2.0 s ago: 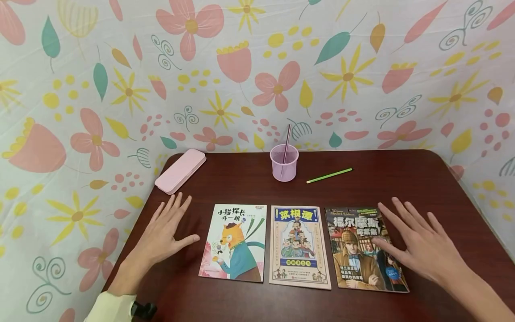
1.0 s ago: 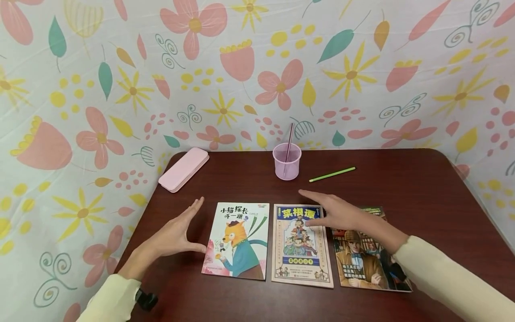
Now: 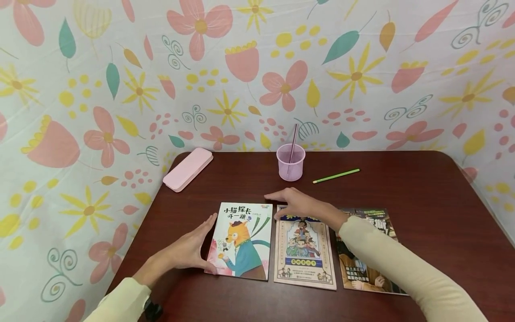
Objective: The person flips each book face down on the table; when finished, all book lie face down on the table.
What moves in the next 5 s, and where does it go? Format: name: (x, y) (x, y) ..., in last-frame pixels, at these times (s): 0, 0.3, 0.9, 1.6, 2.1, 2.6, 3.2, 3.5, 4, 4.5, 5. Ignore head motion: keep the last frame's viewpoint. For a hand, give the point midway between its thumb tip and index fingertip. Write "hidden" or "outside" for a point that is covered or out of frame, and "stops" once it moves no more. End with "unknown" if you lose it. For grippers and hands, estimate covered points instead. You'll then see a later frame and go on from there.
white picture book with orange cat cover: (240, 240) (240, 240) (240, 240) (239, 234) (240, 233) (239, 231) (236, 221) (235, 214) (232, 204) (231, 202) (232, 208)
left hand: (226, 242) (226, 245) (227, 245) (227, 241) (225, 240) (223, 238) (220, 232) (216, 229) (211, 223) (209, 223) (215, 228)
right hand: (278, 207) (277, 208) (275, 210) (275, 208) (275, 207) (274, 206) (275, 199) (276, 195) (277, 190) (277, 185) (275, 185)

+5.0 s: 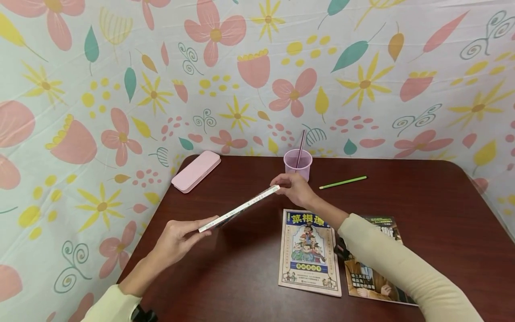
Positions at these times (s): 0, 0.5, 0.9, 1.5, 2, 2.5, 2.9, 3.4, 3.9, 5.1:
white picture book with orange cat cover: (239, 209) (245, 212) (251, 213) (257, 223) (256, 226) (256, 228) stops
left hand: (223, 228) (228, 234) (232, 240) (241, 254) (246, 261) (249, 262) (248, 261) (240, 239) (235, 217) (236, 226)
right hand: (282, 189) (284, 190) (282, 189) (281, 190) (280, 191) (279, 191) (278, 195) (282, 205) (291, 219) (296, 224)

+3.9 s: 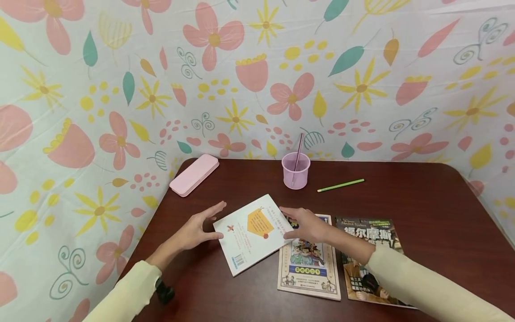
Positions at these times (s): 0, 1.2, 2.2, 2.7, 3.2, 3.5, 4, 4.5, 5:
white picture book with orange cat cover: (254, 233) (255, 234) (248, 234) (245, 234) (245, 234) (245, 235) (245, 237) stops
left hand: (233, 220) (235, 229) (228, 234) (226, 237) (224, 240) (224, 243) (224, 247) (225, 251) (225, 255)
right hand: (290, 222) (295, 227) (290, 221) (288, 215) (285, 213) stops

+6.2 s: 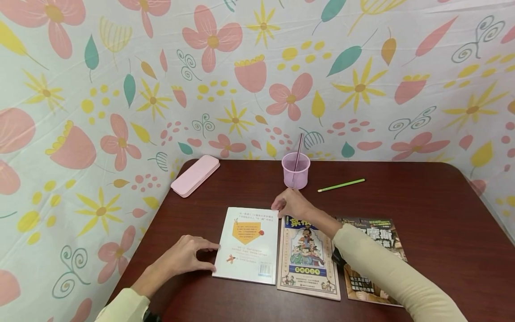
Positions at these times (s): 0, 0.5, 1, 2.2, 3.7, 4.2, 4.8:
left hand: (227, 259) (224, 234) (235, 210) (289, 237) (302, 269) stops
right hand: (284, 213) (284, 211) (291, 208) (328, 215) (332, 221) stops

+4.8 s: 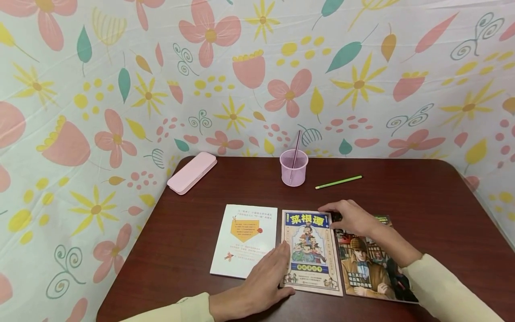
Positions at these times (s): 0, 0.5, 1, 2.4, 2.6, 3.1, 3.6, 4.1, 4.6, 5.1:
beige book with blue and yellow title: (310, 250) (310, 251) (310, 250) (304, 228) (303, 224) (300, 210) (301, 207) (308, 213) (310, 227) (307, 235)
left hand: (301, 267) (300, 268) (302, 266) (293, 253) (291, 250) (282, 235) (275, 229) (277, 238) (286, 255) (294, 267)
right hand: (331, 218) (332, 218) (332, 218) (334, 201) (336, 197) (341, 188) (343, 185) (339, 185) (331, 193) (330, 199)

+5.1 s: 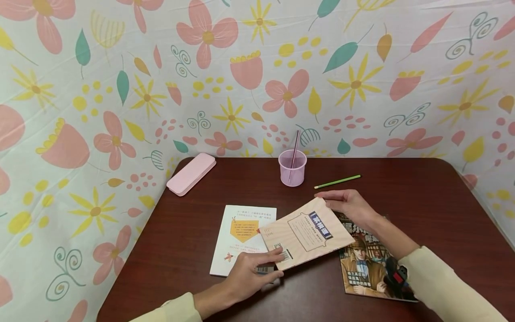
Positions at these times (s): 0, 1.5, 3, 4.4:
left hand: (293, 266) (303, 279) (282, 238) (285, 250)
right hand: (328, 198) (324, 203) (345, 232) (344, 228)

